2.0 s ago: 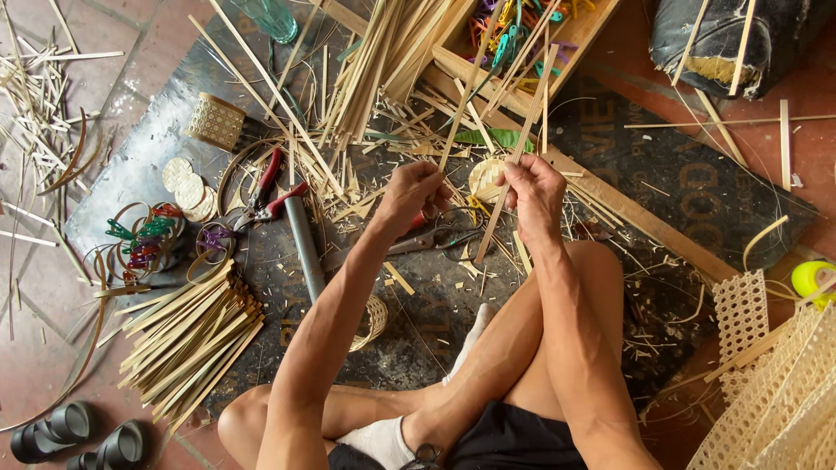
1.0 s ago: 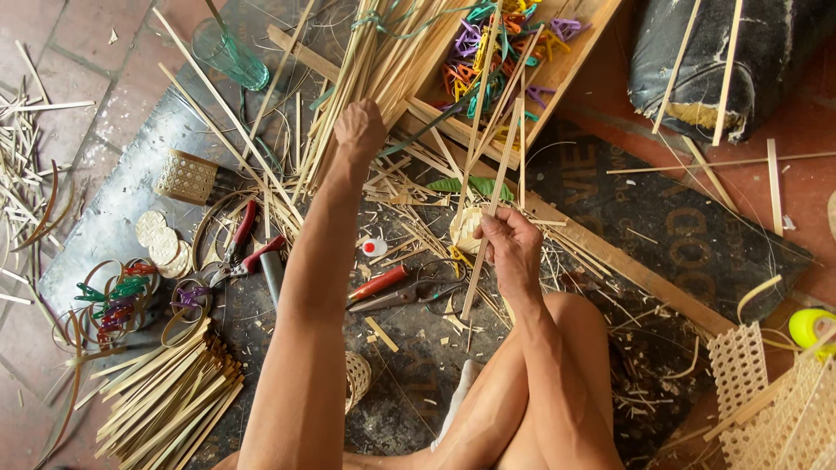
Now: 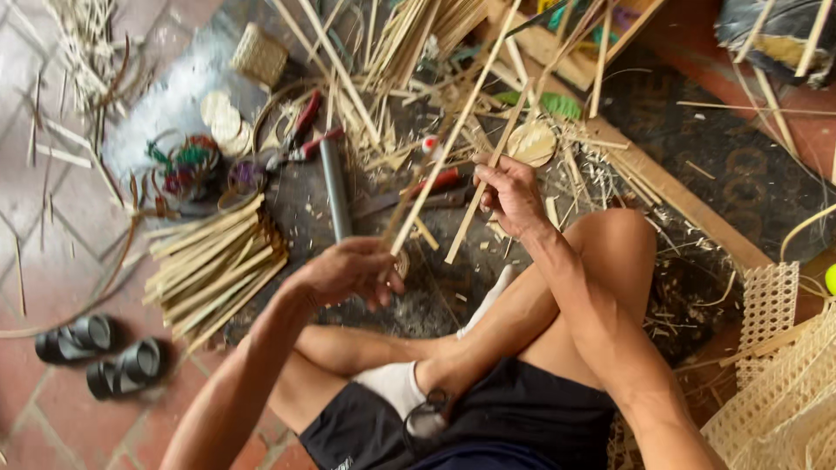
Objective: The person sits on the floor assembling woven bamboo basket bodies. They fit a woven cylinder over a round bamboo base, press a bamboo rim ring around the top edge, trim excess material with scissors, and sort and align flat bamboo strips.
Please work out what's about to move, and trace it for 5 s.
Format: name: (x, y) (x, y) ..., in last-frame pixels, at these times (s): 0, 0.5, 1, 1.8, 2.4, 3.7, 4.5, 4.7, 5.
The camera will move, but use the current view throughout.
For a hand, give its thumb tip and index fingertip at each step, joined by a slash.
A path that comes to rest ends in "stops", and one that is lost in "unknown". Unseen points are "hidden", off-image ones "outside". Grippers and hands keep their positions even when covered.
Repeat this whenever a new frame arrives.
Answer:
bunch of long flat bamboo strips: (494, 159) (478, 202) (467, 240) (453, 188) (500, 167) (445, 150) (383, 210) stops
left hand: (389, 256)/(395, 266) (444, 323)/(461, 332) (432, 383)/(442, 388) (443, 302)/(452, 293) (475, 278)/(482, 268) (440, 219)/(440, 204) (358, 174)/(363, 171) (358, 176)/(362, 173) (363, 183)/(364, 180)
right hand: (482, 167)/(475, 163) (466, 234)/(465, 232) (454, 278)/(448, 270) (482, 215)/(473, 206) (460, 241)/(455, 229) (459, 249)/(456, 242) (447, 281)/(442, 280) (449, 278)/(446, 286) (452, 280)/(471, 294)

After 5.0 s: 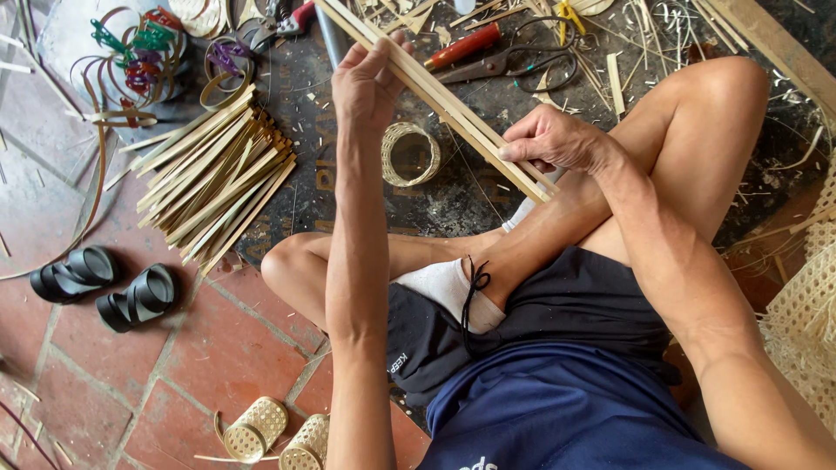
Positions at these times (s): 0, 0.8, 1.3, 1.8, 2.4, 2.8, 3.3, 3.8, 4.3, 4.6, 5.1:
bunch of long flat bamboo strips: (415, 78) (387, 44) (427, 9) (408, 11) outside outside outside outside outside outside outside
left hand: (381, 38)/(382, 34) (367, 29)/(371, 32) (373, 22)/(374, 1) (373, 26)/(375, 8) outside (445, 6)/outside (559, 4)/(564, 4) outside outside outside outside
right hand: (503, 153)/(525, 168) (506, 129)/(502, 136) (523, 102)/(519, 101) (517, 110)/(515, 106) (507, 109)/(509, 125) (510, 99)/(513, 122) (552, 49)/(531, 54) (614, 16)/(594, 34) (612, 17)/(595, 23) outside outside

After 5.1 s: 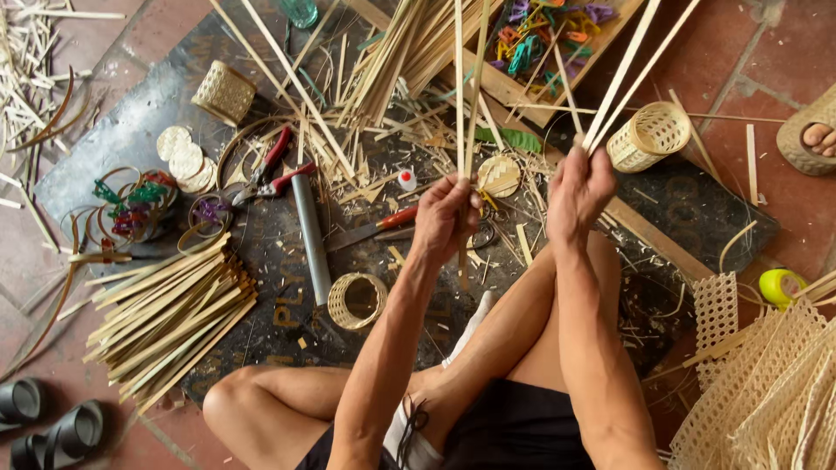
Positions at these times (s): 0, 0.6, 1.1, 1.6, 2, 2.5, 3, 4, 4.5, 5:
bunch of long flat bamboo strips: (627, 72) (524, 173) (508, 193) (524, 218) (525, 249) (523, 249) (508, 260) (496, 273) (441, 195) (395, 206)
left hand: (461, 176)/(474, 177) (352, 457)/(366, 449) (441, 321)/(449, 320) (479, 307)/(490, 308) (501, 332)/(507, 333) (486, 321)/(497, 310) (498, 333)/(505, 320) (489, 338)/(521, 328) (453, 254)/(459, 236) (407, 235)/(409, 224)
right hand: (578, 146)/(563, 161) (486, 284)/(479, 274) (495, 300)/(491, 278) (506, 313)/(509, 294) (509, 313)/(515, 292) (511, 354)/(514, 328) (498, 359)/(504, 349) (496, 376)/(495, 358) (458, 303)/(443, 291) (422, 281)/(411, 272)

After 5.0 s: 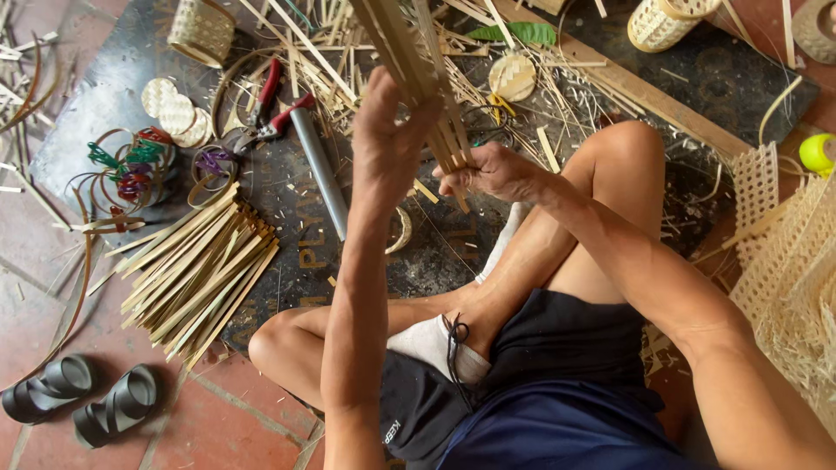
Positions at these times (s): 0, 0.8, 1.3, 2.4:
bunch of long flat bamboo strips: (411, 78) (363, 55) (406, 88) (522, 40)
left hand: (435, 99)/(437, 80) (444, 181)/(449, 167) (446, 177)/(449, 167) (497, 235)/(494, 222)
right hand: (452, 181)/(437, 175) (440, 207)/(440, 200) (437, 201)/(431, 191) (500, 61)/(495, 63)

